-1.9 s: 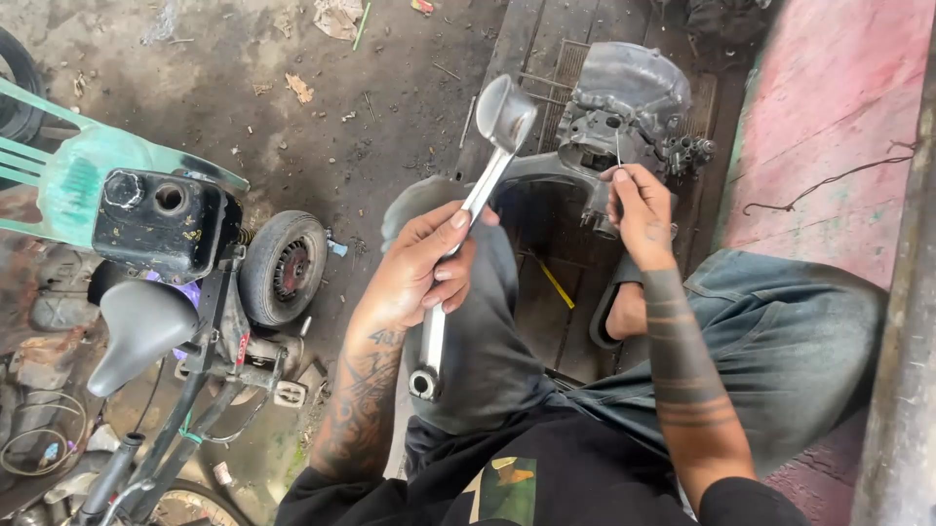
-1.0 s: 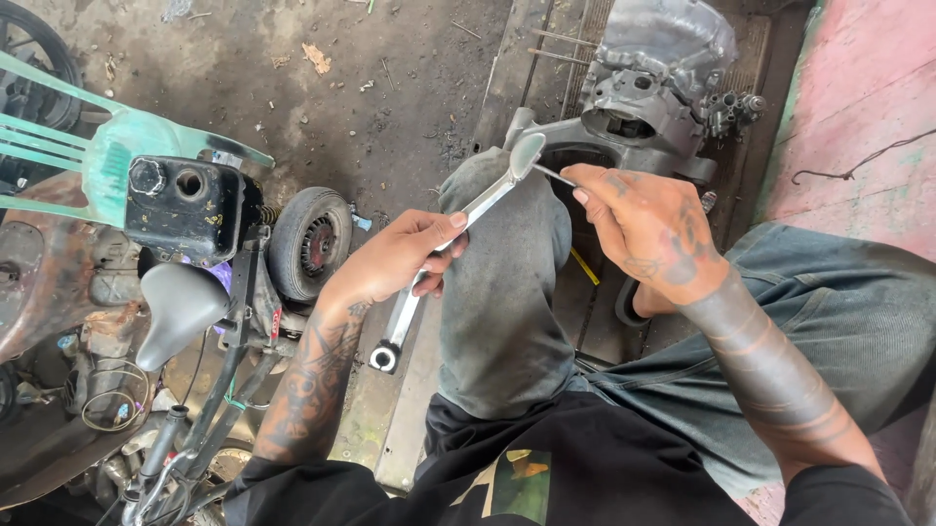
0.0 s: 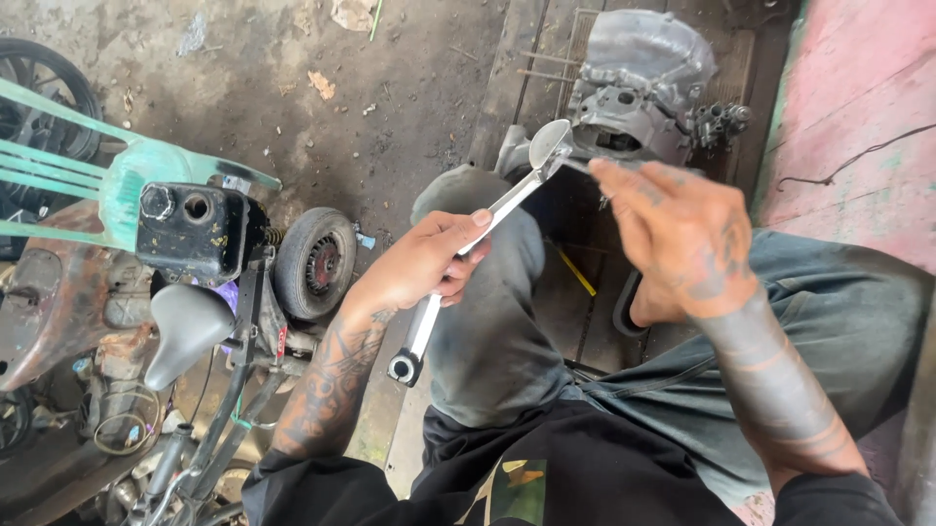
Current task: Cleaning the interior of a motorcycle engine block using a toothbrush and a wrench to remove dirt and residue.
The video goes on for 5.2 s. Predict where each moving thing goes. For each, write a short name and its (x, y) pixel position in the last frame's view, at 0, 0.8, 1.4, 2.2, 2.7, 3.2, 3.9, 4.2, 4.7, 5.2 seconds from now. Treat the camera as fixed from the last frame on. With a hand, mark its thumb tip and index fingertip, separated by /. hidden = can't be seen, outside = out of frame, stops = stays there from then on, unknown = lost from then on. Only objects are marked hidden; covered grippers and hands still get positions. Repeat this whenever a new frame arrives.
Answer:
silver metal kick-start lever: (469, 238) (573, 222) (581, 222) (579, 225) (582, 222) (588, 227) (626, 245) (590, 225) stops
thin metal scraping tool: (582, 168) (663, 143) (674, 151) (675, 148) (669, 145) (667, 145) (710, 120) (689, 154) (686, 146) (677, 154)
left hand: (487, 211)/(473, 264) (589, 193)/(575, 239) (598, 194)/(584, 239) (596, 197)/(580, 243) (598, 192)/(584, 238) (601, 196)/(592, 242) (637, 225)/(619, 271) (600, 194)/(592, 242) (605, 200)/(595, 247) (607, 201)/(597, 247)
right hand: (620, 184)/(589, 171) (688, 167)/(670, 146) (716, 171)/(685, 159) (718, 168)/(687, 156) (706, 169)/(676, 151) (702, 169)/(673, 155) (736, 155)/(716, 128) (723, 169)/(705, 157) (724, 166)/(697, 149) (714, 172)/(688, 157)

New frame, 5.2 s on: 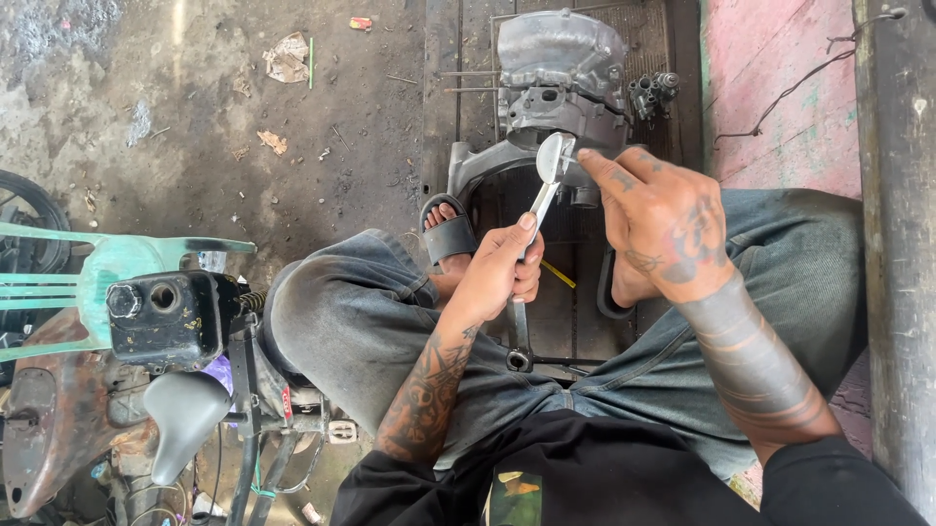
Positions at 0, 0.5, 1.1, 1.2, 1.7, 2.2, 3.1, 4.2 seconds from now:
thin metal scraping tool: (575, 159) (589, 168) (596, 167) (597, 166) hidden hidden (582, 175) (631, 149)
left hand: (530, 215)/(533, 260) (535, 219)/(538, 263) (542, 223)/(533, 266) (541, 221)/(533, 265) (535, 219)/(527, 263) (530, 216)/(522, 261) (529, 222)/(521, 268) (529, 236)/(520, 282)
right hand: (612, 168)/(586, 160) (625, 178)/(600, 168) (633, 176)/(608, 160) (641, 189)/(610, 157) (626, 182)/(600, 157) (630, 177)/(592, 165) (634, 168)/(593, 168) (666, 157)/(648, 144)

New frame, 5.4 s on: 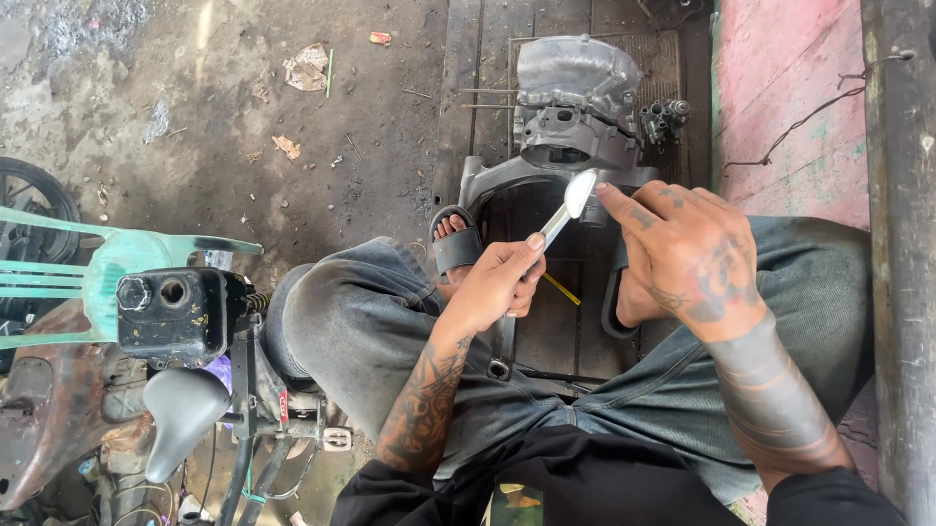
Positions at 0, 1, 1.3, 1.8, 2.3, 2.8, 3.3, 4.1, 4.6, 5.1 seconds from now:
silver metal kick-start lever: (529, 260) (543, 257) (544, 255) (542, 255) (540, 258) (541, 259) (545, 263) (536, 267) (542, 275) (556, 286)
thin metal scraping tool: hidden hidden hidden hidden (611, 188) (607, 211) (617, 205) (598, 203) (593, 216) (601, 212)
left hand: (540, 233)/(528, 282) (552, 233)/(545, 278) (552, 234)/(545, 276) (550, 233)/(545, 275) (551, 236)/(538, 278) (553, 236)/(537, 281) (556, 240)/(539, 284) (550, 232)/(536, 282) (554, 232)/(541, 283) (570, 240)/(552, 293)
right hand: (638, 207)/(603, 192) (632, 201)/(626, 201) (625, 196)/(625, 202) (633, 200)/(612, 188) (639, 200)/(617, 183) (634, 218)/(611, 207) (633, 210)/(616, 192) (609, 212)/(608, 203) (595, 222)/(599, 222) (605, 213)/(615, 206)

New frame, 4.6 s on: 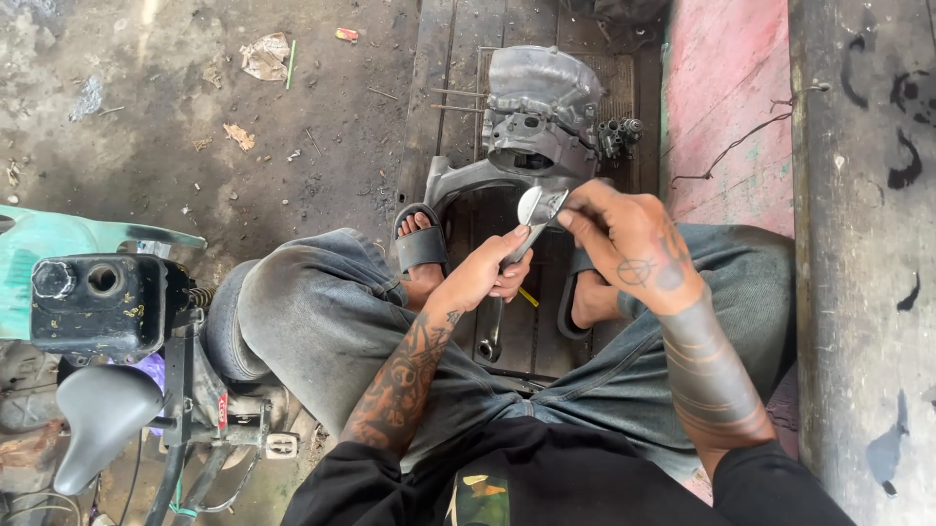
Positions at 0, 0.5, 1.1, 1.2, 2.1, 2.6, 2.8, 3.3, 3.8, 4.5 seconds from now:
silver metal kick-start lever: (510, 266) (523, 279) stops
thin metal scraping tool: (563, 207) (570, 205) (577, 202) (579, 201) (569, 190) (569, 196) (569, 196) hidden hidden (571, 191)
left hand: (524, 225)/(509, 274) (538, 234)/(519, 285) (543, 236)/(521, 287) (544, 240)/(521, 290) (541, 238)/(523, 287) (544, 237)/(526, 287) (542, 237)/(526, 286) (541, 235)/(524, 286) (539, 238)/(522, 289) (533, 235)/(512, 291)
right hand: (565, 213)/(569, 214) (574, 206)/(583, 200) (580, 200)/(592, 216) (584, 200)/(597, 212) (572, 204)/(587, 218) (574, 203)/(588, 215) (576, 202)/(588, 214) (571, 193)/(589, 214) (603, 179)/(615, 193) (589, 196)/(580, 182)

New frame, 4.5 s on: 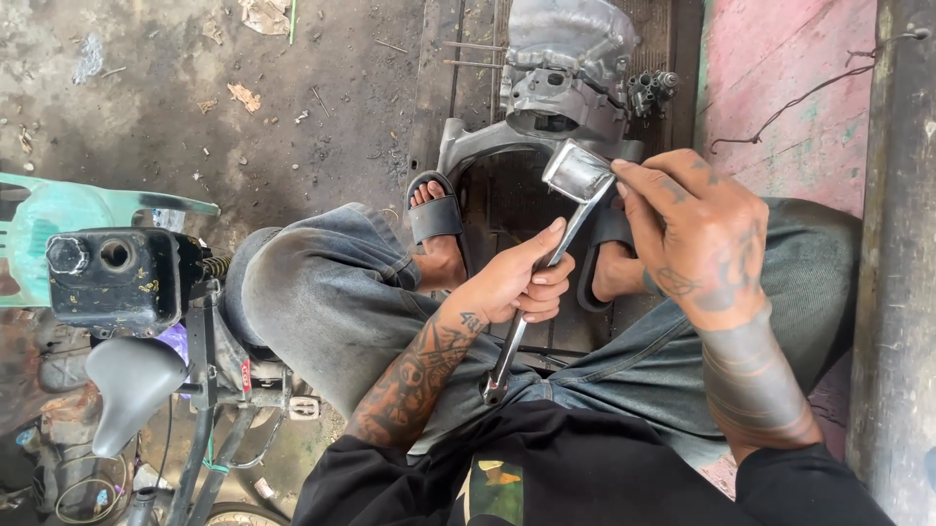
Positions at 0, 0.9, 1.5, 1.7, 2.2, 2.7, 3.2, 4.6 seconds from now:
silver metal kick-start lever: (544, 267) (552, 269) (552, 262) (548, 258) (547, 263) (550, 268) (561, 279) (572, 279)
thin metal scraping tool: (607, 169) (600, 169) (595, 158) (593, 154) (581, 179) (631, 142) (652, 183) (642, 191)
left hand: (560, 218)/(534, 279) (571, 219)/(544, 278) (560, 209)/(546, 270) (556, 208)/(543, 268) (560, 212)/(545, 272) (563, 223)/(536, 282) (582, 250)/(544, 299) (605, 265)/(559, 306)
right hand: (629, 176)/(619, 159) (639, 174)/(608, 172) (615, 158)/(601, 165) (615, 158)/(603, 165) (607, 181)/(592, 189) (664, 148)/(652, 137) (664, 176)/(614, 180) (672, 191)/(647, 194)

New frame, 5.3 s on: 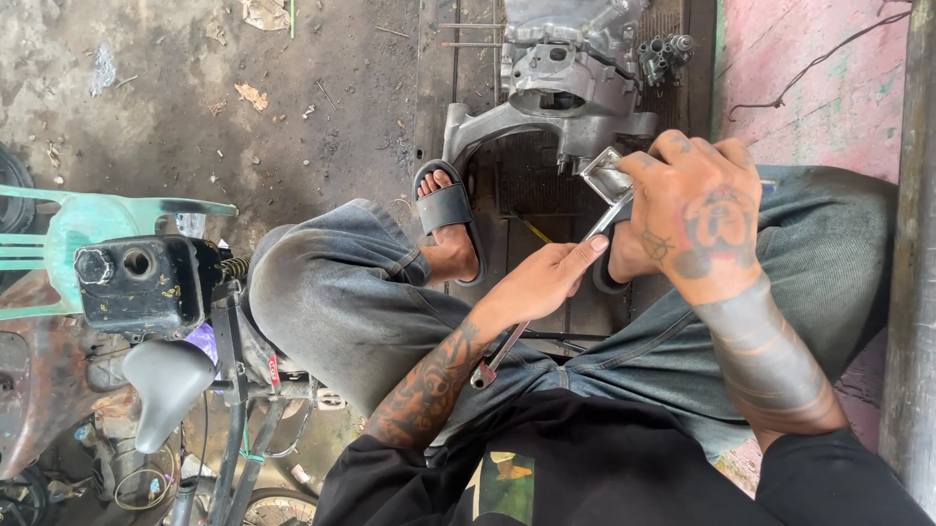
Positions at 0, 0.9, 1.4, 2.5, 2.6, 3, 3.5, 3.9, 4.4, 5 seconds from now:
silver metal kick-start lever: (567, 263) (567, 261) (569, 252) (531, 237) stops
thin metal scraping tool: (620, 172) (740, 192) (755, 188) (601, 158) (601, 161) (606, 160) (612, 158) (614, 166) (611, 165) (600, 166)
left hand: (599, 235)/(583, 285) (593, 239)/(588, 271) (587, 234)/(579, 254) (568, 210)/(536, 249) (560, 215)/(557, 237) (565, 217)/(560, 243) stops
right hand: (649, 219)/(638, 186) (621, 178)/(616, 179) (636, 164)/(631, 164) (622, 166)/(620, 168) (616, 164)/(615, 166) (606, 161)/(609, 162) (626, 143)/(624, 152) (627, 157)/(635, 171) (628, 160)/(636, 175) (617, 175)/(621, 182)

